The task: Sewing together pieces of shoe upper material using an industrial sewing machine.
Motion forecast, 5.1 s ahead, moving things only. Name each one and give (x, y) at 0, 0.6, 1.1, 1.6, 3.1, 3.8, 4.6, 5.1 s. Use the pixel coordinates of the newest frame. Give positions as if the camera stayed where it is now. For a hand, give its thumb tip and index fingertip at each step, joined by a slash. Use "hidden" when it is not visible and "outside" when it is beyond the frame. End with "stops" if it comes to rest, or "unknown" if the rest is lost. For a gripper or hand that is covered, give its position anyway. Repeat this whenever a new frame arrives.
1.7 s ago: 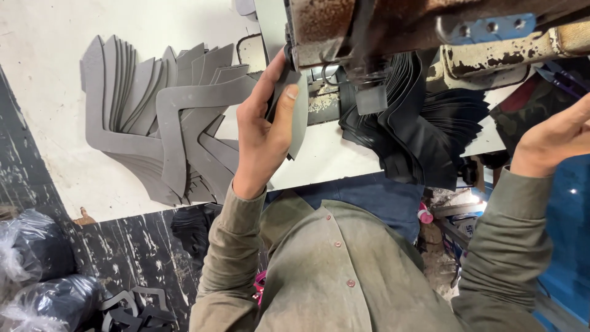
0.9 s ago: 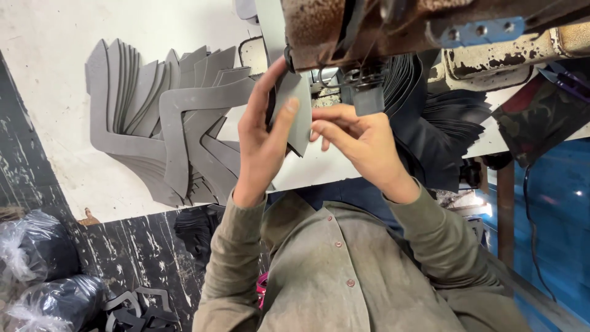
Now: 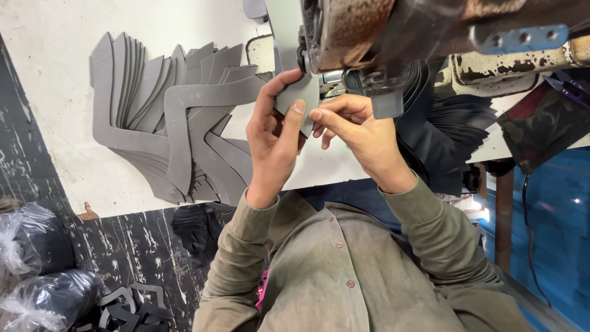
grey and black layered shoe piece: (293, 60) (263, 22) (273, 44) (273, 44) (273, 44) (273, 44) hidden hidden
grey L-shaped foam piece: (178, 99) (178, 99) (172, 112) (143, 155) (291, 184) (298, 172) (303, 111) (312, 102)
black leather shoe piece: hidden hidden (413, 127) (406, 149) (281, 115) (277, 96) (283, 129) (278, 70)
left hand: (301, 104)/(298, 75) (284, 58)/(277, 43) (189, 109)/(178, 87) (153, 135)/(141, 127) (302, 113)/(303, 87) (305, 92)/(293, 66) (310, 122)/(292, 97) (289, 77)/(280, 54)
right hand: (319, 114)/(315, 116) (333, 97)/(326, 95) (425, 132)/(442, 133) (422, 156)/(428, 144) (299, 193)/(297, 193) (313, 169)/(310, 166) (339, 110)/(345, 98) (331, 114)/(333, 102)

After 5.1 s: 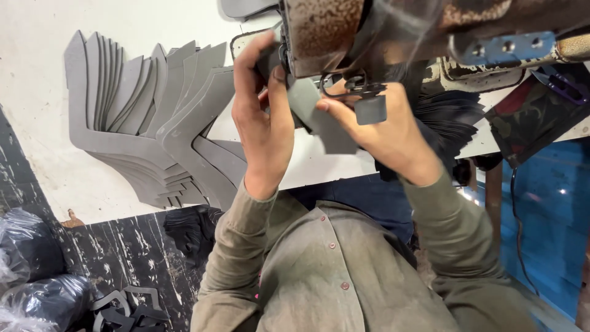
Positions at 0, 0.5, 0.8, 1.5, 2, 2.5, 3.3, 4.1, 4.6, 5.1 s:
grey L-shaped foam piece: (302, 97) (294, 102) (285, 84) (247, 23) (257, 29) (258, 35) (254, 50) stops
black leather shoe piece: (267, 65) (273, 88) (265, 116) hidden hidden hidden hidden hidden hidden hidden
grey L-shaped foam piece: (171, 140) (171, 140) (171, 140) (171, 140) (171, 140) (171, 140) (171, 140) (162, 168) (152, 192) (275, 210)
black leather shoe piece: hidden hidden hidden hidden hidden hidden hidden (357, 120) (345, 125) (239, 133)
left hand: (279, 72)/(269, 48) (287, 90)/(277, 57) (287, 113)/(279, 80) (275, 68)/(268, 46) (253, 43)/(258, 28) (239, 27)/(236, 15) (209, 160)/(184, 139) (158, 164)/(146, 159) (137, 198)/(148, 196) (220, 165)/(250, 149)
right hand: (323, 108)/(325, 96) (312, 121)/(305, 119) (313, 121)/(303, 120) (323, 98)/(314, 101) (336, 114)/(340, 79) (368, 163)/(393, 102) (357, 170)/(368, 125) (376, 107)/(380, 102) (367, 138)/(367, 132) (283, 218)/(279, 210)

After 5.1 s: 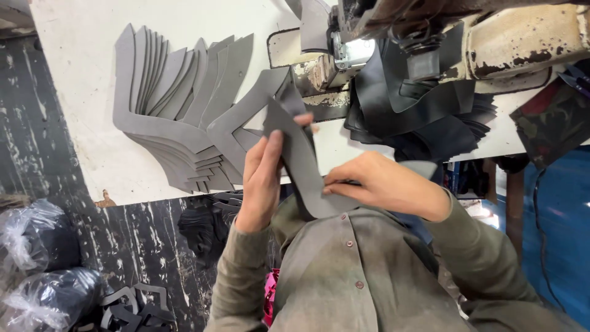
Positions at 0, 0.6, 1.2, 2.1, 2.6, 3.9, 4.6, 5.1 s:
grey L-shaped foam piece: (312, 189) (313, 154) (313, 146) (328, 115) (329, 80) (320, 70) (311, 31) outside
black leather shoe piece: (295, 103) (304, 97) (298, 83) (308, 123) (305, 101) (294, 91) (291, 67) hidden
left hand: (276, 132)/(302, 121) (326, 98)/(325, 71) (332, 84)/(318, 51) (338, 120)/(324, 85) (327, 94)/(313, 65) (313, 91)/(306, 53) (320, 76)/(314, 46) (313, 26)/(309, 5)
right hand: (329, 189)/(324, 183) (317, 173)/(314, 171) (323, 160)/(323, 158) (352, 118)/(350, 114) (366, 78)/(374, 69) (339, 98)/(331, 100) (341, 81)/(334, 80) (376, 95)/(391, 92)

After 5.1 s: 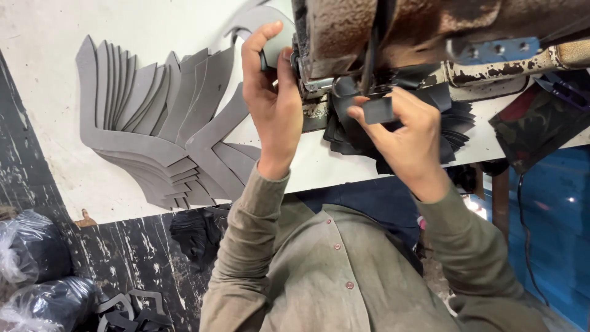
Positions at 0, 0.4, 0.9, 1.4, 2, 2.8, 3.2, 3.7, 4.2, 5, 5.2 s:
grey L-shaped foam piece: (267, 23) (269, 57) (269, 57) (269, 57) (269, 57) (269, 57) (269, 57) (269, 57) hidden hidden hidden
grey L-shaped foam piece: (198, 146) (206, 141) (209, 175) (293, 205) (297, 210) (276, 195) (280, 189) (284, 183) (292, 166) (294, 158) (298, 158)
black leather shoe piece: hidden (384, 127) (306, 138) (281, 193) (284, 203) (271, 118) (269, 101) (273, 112) (273, 110) hidden hidden
left hand: (282, 52)/(276, 32) (219, 140)/(196, 112) (202, 166)/(204, 160) (269, 139)/(293, 123) (288, 131)/(298, 107) (293, 115)/(295, 96) (293, 95)/(289, 78) (300, 111)/(291, 74) (297, 102)/(288, 73) (295, 111)/(282, 76) (302, 119)/(288, 76)
right hand: (350, 114)/(365, 110) (384, 112)/(388, 105) (307, 159)/(304, 154) (317, 206)/(314, 201) (317, 210)/(316, 208) (290, 195)/(290, 193) (297, 186)/(295, 182) (304, 183)/(301, 180) (315, 164)/(311, 153) (312, 159)/(310, 153) (316, 158)/(315, 154)

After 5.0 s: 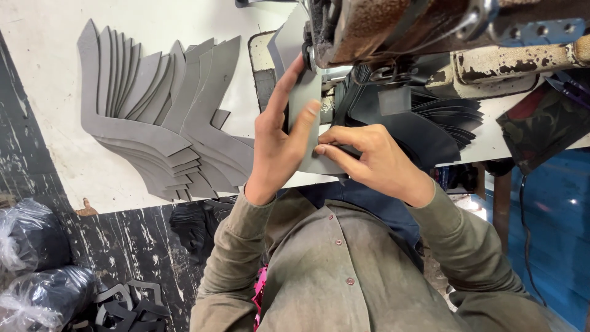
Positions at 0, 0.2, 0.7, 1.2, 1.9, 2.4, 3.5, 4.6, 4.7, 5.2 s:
grey L-shaped foam piece: (310, 148) (313, 148) (325, 137) (315, 105) (329, 96) (320, 96) (274, 15) (290, 80) stops
grey L-shaped foam piece: (195, 131) (195, 131) (195, 131) (195, 131) (195, 131) (195, 131) (195, 131) (195, 131) (195, 131) (183, 171)
black leather shoe piece: hidden hidden hidden hidden hidden hidden hidden (424, 121) (433, 114) (404, 113)
left hand: (309, 101)/(297, 63) (315, 109)/(302, 64) (316, 88)/(302, 59) (317, 112)/(302, 85) (301, 75)/(279, 47) (303, 77)/(300, 51) (300, 53)/(296, 34) (288, 78)/(282, 44) (253, 101)/(230, 75) (182, 158)/(182, 149)
right hand: (323, 151)/(321, 145) (328, 150)/(326, 147) (335, 128)/(333, 122) (351, 95)/(358, 86) (340, 106)/(343, 102) (329, 119)/(323, 118) (351, 92)/(340, 91) (435, 124)/(444, 120) (437, 116)/(451, 117) (425, 117)/(424, 108)

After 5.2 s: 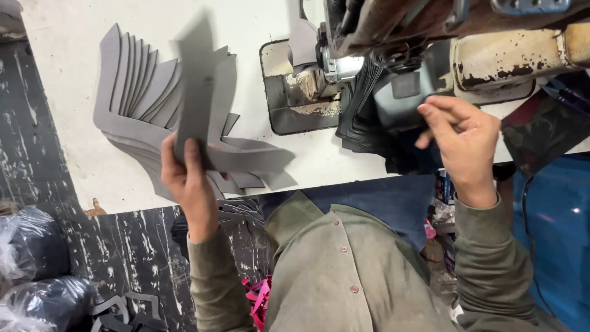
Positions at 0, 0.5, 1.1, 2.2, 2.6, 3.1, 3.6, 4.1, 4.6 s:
grey L-shaped foam piece: (195, 148) (340, 174) (431, 108) (321, 195) (320, 194) (319, 188) (303, 178) (310, 165) (312, 164)
black leather shoe piece: (406, 106) (364, 164) (504, 112) (306, 200) (308, 207) (304, 198) (297, 108) stops
left hand: (194, 138)/(195, 131) (320, 185)/(330, 173) (433, 111)/(437, 104) (297, 136)/(322, 123) (306, 118)/(321, 103) (308, 112)/(319, 92) (319, 102)/(323, 83) (325, 107)/(313, 67) (326, 107)/(316, 70)
right hand: (425, 110)/(424, 102) (371, 174)/(370, 169) (565, 184)/(556, 182) (333, 204)/(335, 202) (337, 203)/(333, 200) (334, 198)/(334, 193) (312, 187)/(311, 185) (324, 172)/(320, 167) (327, 169)/(321, 166)

